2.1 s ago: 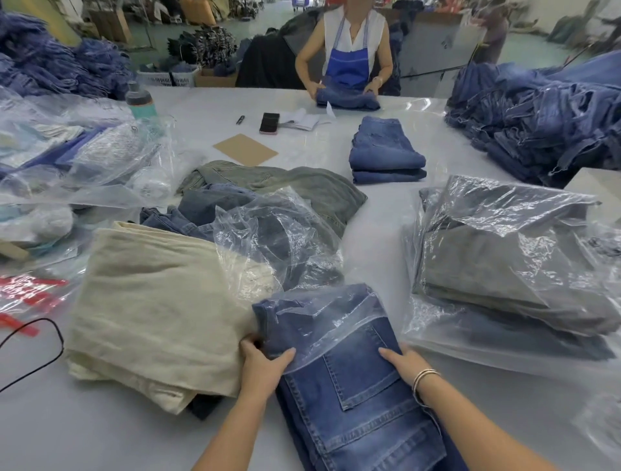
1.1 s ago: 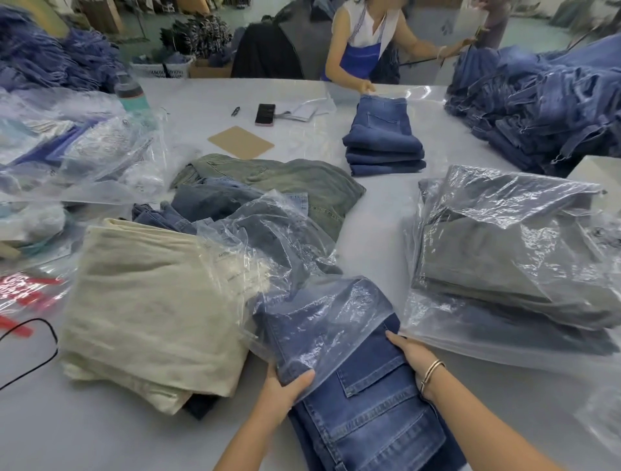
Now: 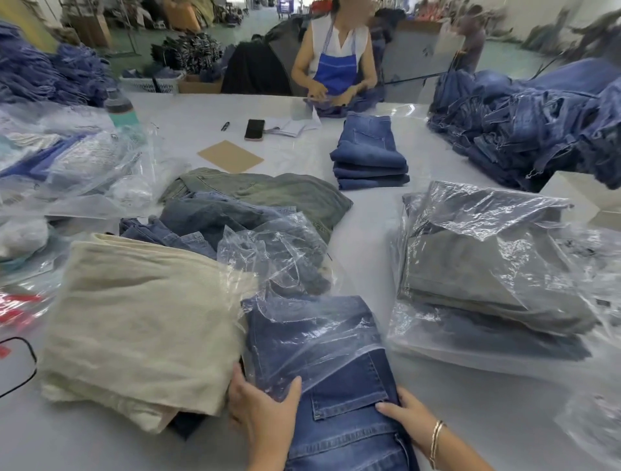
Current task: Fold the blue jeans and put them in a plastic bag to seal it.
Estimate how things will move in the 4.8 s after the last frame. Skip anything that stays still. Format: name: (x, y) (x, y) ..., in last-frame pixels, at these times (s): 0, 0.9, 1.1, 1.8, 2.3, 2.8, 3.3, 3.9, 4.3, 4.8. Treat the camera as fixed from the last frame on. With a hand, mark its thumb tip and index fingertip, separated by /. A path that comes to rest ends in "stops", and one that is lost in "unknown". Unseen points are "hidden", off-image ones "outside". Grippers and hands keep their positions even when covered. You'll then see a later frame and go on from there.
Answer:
folded blue jeans: (328, 393) (322, 369) (327, 375) (331, 393) (329, 370) (343, 318) (321, 254) (341, 249) (331, 304) (319, 319)
clear plastic bag: (296, 311) (309, 322) (309, 318) (307, 333) (306, 286) (300, 268) (323, 244) (340, 232) (330, 287) (319, 317)
left hand: (304, 388)/(243, 361) (396, 413)/(397, 396) (309, 375)/(300, 347) (287, 389)/(278, 388) (256, 317)/(261, 310) (234, 294)/(242, 300) (198, 193)/(220, 174) (229, 175)/(245, 163) (242, 312)/(246, 280) (215, 311)/(225, 314)
right hand: (376, 411)/(373, 390) (386, 376)/(382, 373) (380, 385)/(377, 375) (384, 366)/(380, 370) (375, 283)/(376, 274) (392, 229)/(382, 217) (443, 165)/(439, 145) (452, 175)/(447, 171) (433, 265)/(428, 240) (407, 308)/(402, 318)

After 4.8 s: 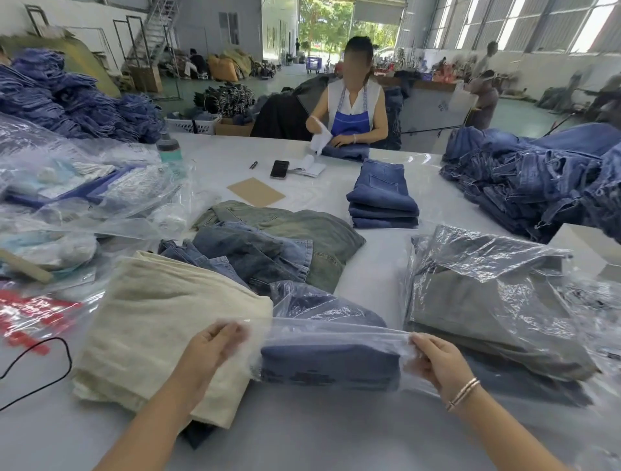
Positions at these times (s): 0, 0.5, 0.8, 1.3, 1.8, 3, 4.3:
folded blue jeans: (328, 342) (337, 342) (337, 350) (336, 361) (331, 359) (346, 344) (331, 375)
clear plastic bag: (328, 340) (337, 346) (335, 355) (334, 365) (331, 367) (347, 337) (331, 375)
left hand: (237, 325)/(245, 329) (287, 349)/(292, 353) (286, 349)/(287, 360) (270, 362)/(273, 362) (265, 359)/(270, 362) (261, 273)/(263, 269) (340, 432)/(315, 367)
right hand: (411, 340)/(405, 348) (297, 349)/(293, 334) (277, 341)/(277, 345) (266, 360)/(271, 369) (285, 389)/(293, 400) (440, 349)/(441, 358) (326, 422)/(338, 381)

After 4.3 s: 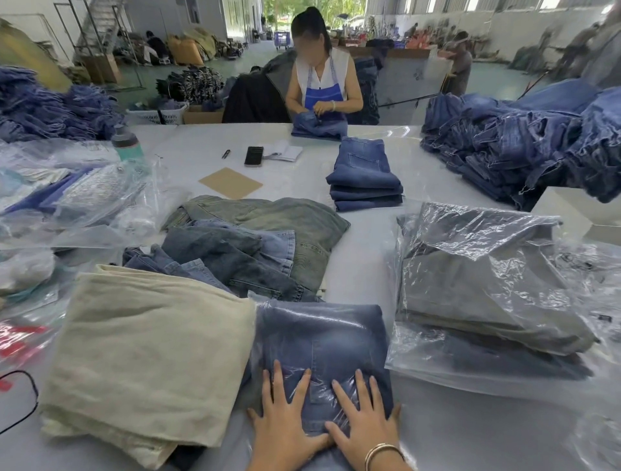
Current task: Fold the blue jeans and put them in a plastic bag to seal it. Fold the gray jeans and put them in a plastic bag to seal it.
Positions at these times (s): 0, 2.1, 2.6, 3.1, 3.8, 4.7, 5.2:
folded blue jeans: (325, 374) hidden (361, 330) (483, 273) (492, 260) (483, 259) (483, 259)
clear plastic bag: (325, 374) hidden (361, 327) (484, 272) (492, 259) (479, 260) (479, 260)
gray jeans: (238, 262) (238, 262) (238, 262) (238, 262) (238, 262) (238, 262) (251, 288)

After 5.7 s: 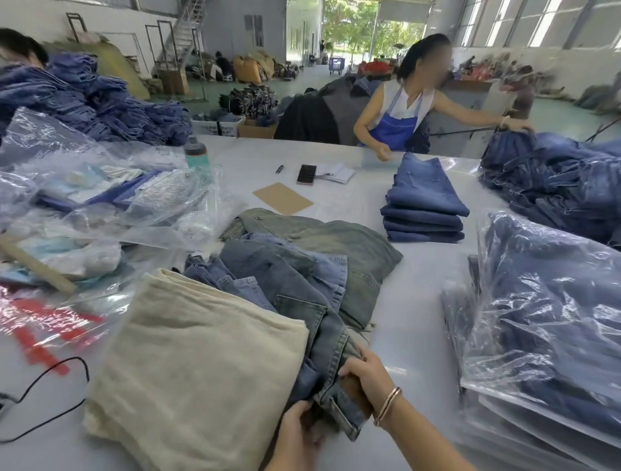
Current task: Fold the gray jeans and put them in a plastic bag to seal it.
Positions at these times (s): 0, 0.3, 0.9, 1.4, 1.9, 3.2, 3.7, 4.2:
gray jeans: (306, 320) (330, 300) (376, 379) (361, 391) (349, 376) (362, 406) (424, 464) (442, 469)
left hand: (315, 400)/(329, 403) (287, 389)/(301, 382) (352, 332)/(352, 339) (330, 413)/(309, 391) (396, 464)/(356, 398) outside outside (418, 457)/outside
right hand: (337, 371)/(327, 348) (395, 318)/(375, 286) outside/(403, 447) (366, 378)/(386, 340) (398, 433)/(398, 400) outside outside outside

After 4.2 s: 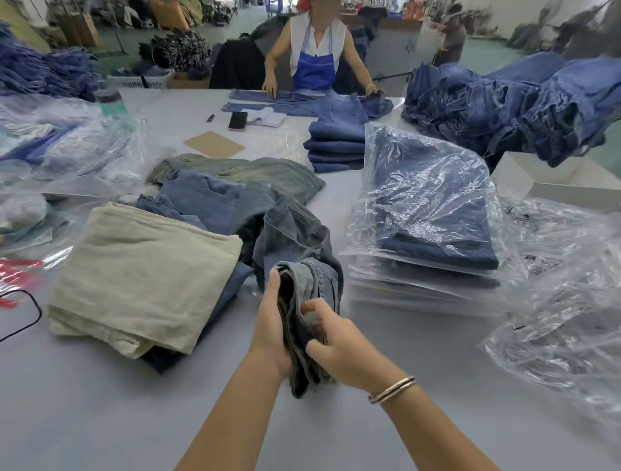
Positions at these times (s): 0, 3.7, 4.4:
gray jeans: (301, 277) (348, 262) (306, 207)
left hand: (282, 270)/(321, 287) (386, 312)/(361, 242) (235, 214)/(272, 188)
right hand: (308, 341)/(294, 316) (398, 197)/(372, 190) (378, 274)/(354, 253)

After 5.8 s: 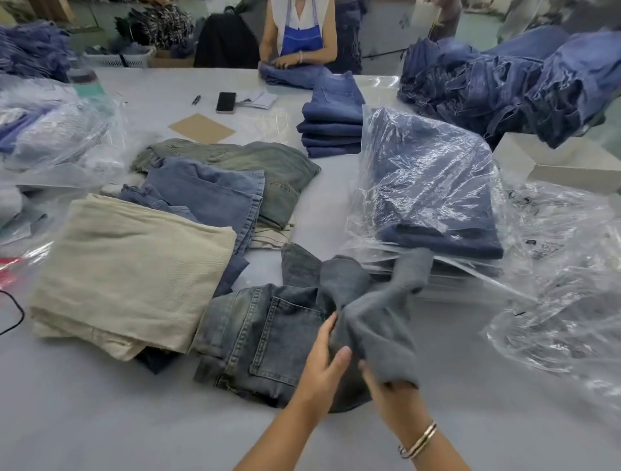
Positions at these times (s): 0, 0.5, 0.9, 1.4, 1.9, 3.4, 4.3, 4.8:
gray jeans: (315, 330) (308, 331) (291, 327) (297, 336) (307, 344) (334, 352) (351, 360) (362, 381)
left hand: (360, 349)/(341, 312) (319, 313)/(324, 310) (268, 314)/(278, 301) (294, 303)/(288, 275) (323, 355)/(308, 328) (329, 327)/(346, 324) (336, 324)/(337, 312) (396, 397)/(389, 353)
right hand: (349, 388)/(353, 400) (325, 377)/(307, 356) (372, 313)/(333, 324) (277, 366)/(287, 325) (374, 323)/(352, 333) (386, 435)/(390, 400) (472, 403)/(478, 400) outside/(538, 461)

